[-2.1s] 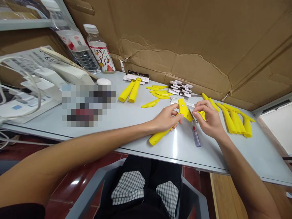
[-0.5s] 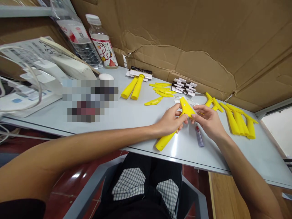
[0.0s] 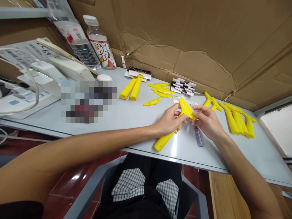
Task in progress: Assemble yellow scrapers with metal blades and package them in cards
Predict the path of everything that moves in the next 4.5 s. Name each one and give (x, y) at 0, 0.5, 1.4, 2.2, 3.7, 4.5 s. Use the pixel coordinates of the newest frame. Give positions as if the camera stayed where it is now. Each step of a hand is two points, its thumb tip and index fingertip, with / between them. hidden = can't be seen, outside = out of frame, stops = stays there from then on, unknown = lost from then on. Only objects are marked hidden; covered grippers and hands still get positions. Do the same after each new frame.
yellow scraper: (175, 123) (170, 114) (171, 116) (174, 113) (175, 115) (175, 122)
left hand: (187, 116)/(186, 112) (179, 104)/(178, 101) (180, 114)/(177, 105) (176, 114)/(184, 109) (186, 109)/(183, 105) (189, 116)/(188, 112)
right hand: (191, 113)/(192, 109) (199, 110)/(198, 108) (190, 114)/(190, 109) (190, 113)/(189, 107) (200, 108)/(197, 109) (193, 111)/(191, 111)

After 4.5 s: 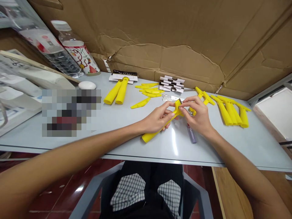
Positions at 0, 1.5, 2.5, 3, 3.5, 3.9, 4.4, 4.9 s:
yellow scraper: (164, 122) (162, 110) (164, 116) (165, 117) (163, 115) (160, 113) stops
small purple-handled screwdriver: (191, 133) (191, 133) (190, 109) (191, 110) (189, 102) (176, 86) (181, 87) (183, 86)
left hand: (177, 114)/(177, 109) (168, 100)/(166, 96) (174, 106)/(171, 102) (173, 106)/(171, 102) (171, 105)/(168, 101) (167, 102)/(163, 98) (167, 102)/(164, 98) (169, 103)/(164, 99)
right hand: (182, 107)/(180, 109) (184, 131)/(185, 123) (188, 111)/(182, 110) (188, 111)/(181, 110) (187, 102)/(182, 104) (173, 89)/(175, 87) (177, 86)/(179, 86) (180, 85)/(186, 83)

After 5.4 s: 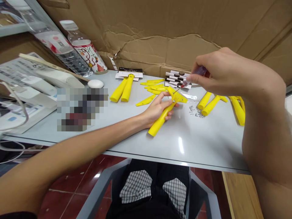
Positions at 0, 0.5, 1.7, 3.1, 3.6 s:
right hand: (187, 77)/(198, 82) (187, 84)/(191, 83) (183, 78)/(191, 83) (182, 81)/(188, 83) (184, 82)/(186, 85)

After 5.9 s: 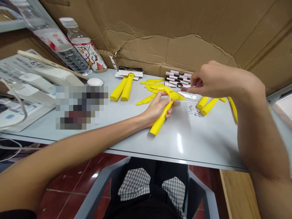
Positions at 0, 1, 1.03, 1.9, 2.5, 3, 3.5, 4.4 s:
yellow scraper: (165, 111) (160, 105) (160, 105) (167, 108) (168, 111) stops
small purple-handled screwdriver: (189, 89) (181, 119) (181, 119) (190, 122) (193, 124) stops
black and white packaging card: hidden hidden hidden hidden (180, 74) (180, 74) (185, 63) (194, 84)
left hand: (171, 99)/(169, 95) (168, 83)/(165, 90) (168, 84)/(165, 91) (172, 90)/(168, 95) (173, 90)/(169, 97) stops
right hand: (187, 92)/(196, 93) (187, 121)/(183, 121) (187, 122)/(183, 121) (191, 124)/(187, 120) (209, 96)/(208, 98) (196, 79)/(193, 73) (193, 66)/(195, 67) (204, 81)/(206, 79)

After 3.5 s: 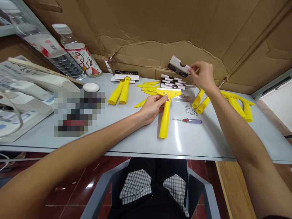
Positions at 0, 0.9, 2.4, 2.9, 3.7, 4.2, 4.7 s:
yellow scraper: (166, 112) (167, 113) (158, 104) (146, 81) (146, 83) (146, 83) (151, 88)
black and white packaging card: (179, 67) (188, 86) (192, 84) (176, 107) (165, 118) (166, 118) (166, 111)
left hand: (171, 94)/(168, 100) (171, 93)/(168, 99) (164, 84)/(163, 91) (137, 63)/(140, 65) (137, 68)/(140, 67) (135, 63)/(139, 64) (142, 74)/(146, 72)
right hand: (186, 69)/(188, 70) (197, 82)/(198, 81) (200, 83)/(204, 78) (182, 99)/(181, 95) (171, 103)/(175, 106) (170, 105)/(167, 107) (173, 96)/(168, 95)

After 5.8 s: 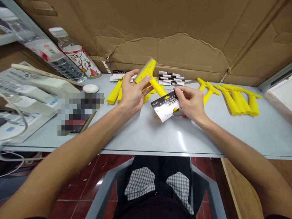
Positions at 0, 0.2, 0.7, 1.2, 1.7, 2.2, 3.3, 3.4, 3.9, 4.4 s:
yellow scraper: (157, 87) (158, 87) (167, 98) (174, 110) (174, 111) (174, 112) (177, 113) (177, 116) (173, 112) (168, 119)
black and white packaging card: (166, 106) (167, 106) (167, 103) (168, 101) (169, 100) (169, 100) (169, 99) (169, 100) (166, 92) (168, 100)
left hand: (149, 76)/(137, 69) (151, 77)/(140, 71) (158, 83)/(152, 81) (166, 88)/(163, 89) (166, 86)/(164, 89) (168, 88)/(165, 89) (171, 97)/(169, 93) (171, 98)/(169, 95) (165, 92)/(163, 84) (167, 99)/(167, 93)
right hand: (174, 88)/(171, 91) (177, 88)/(173, 91) (179, 88)/(175, 91) (181, 87)/(177, 91) (181, 87)/(177, 90) (180, 88)/(177, 90) (181, 86)/(179, 86) (180, 87)/(180, 82) (167, 107)/(170, 96) (171, 97)/(172, 96)

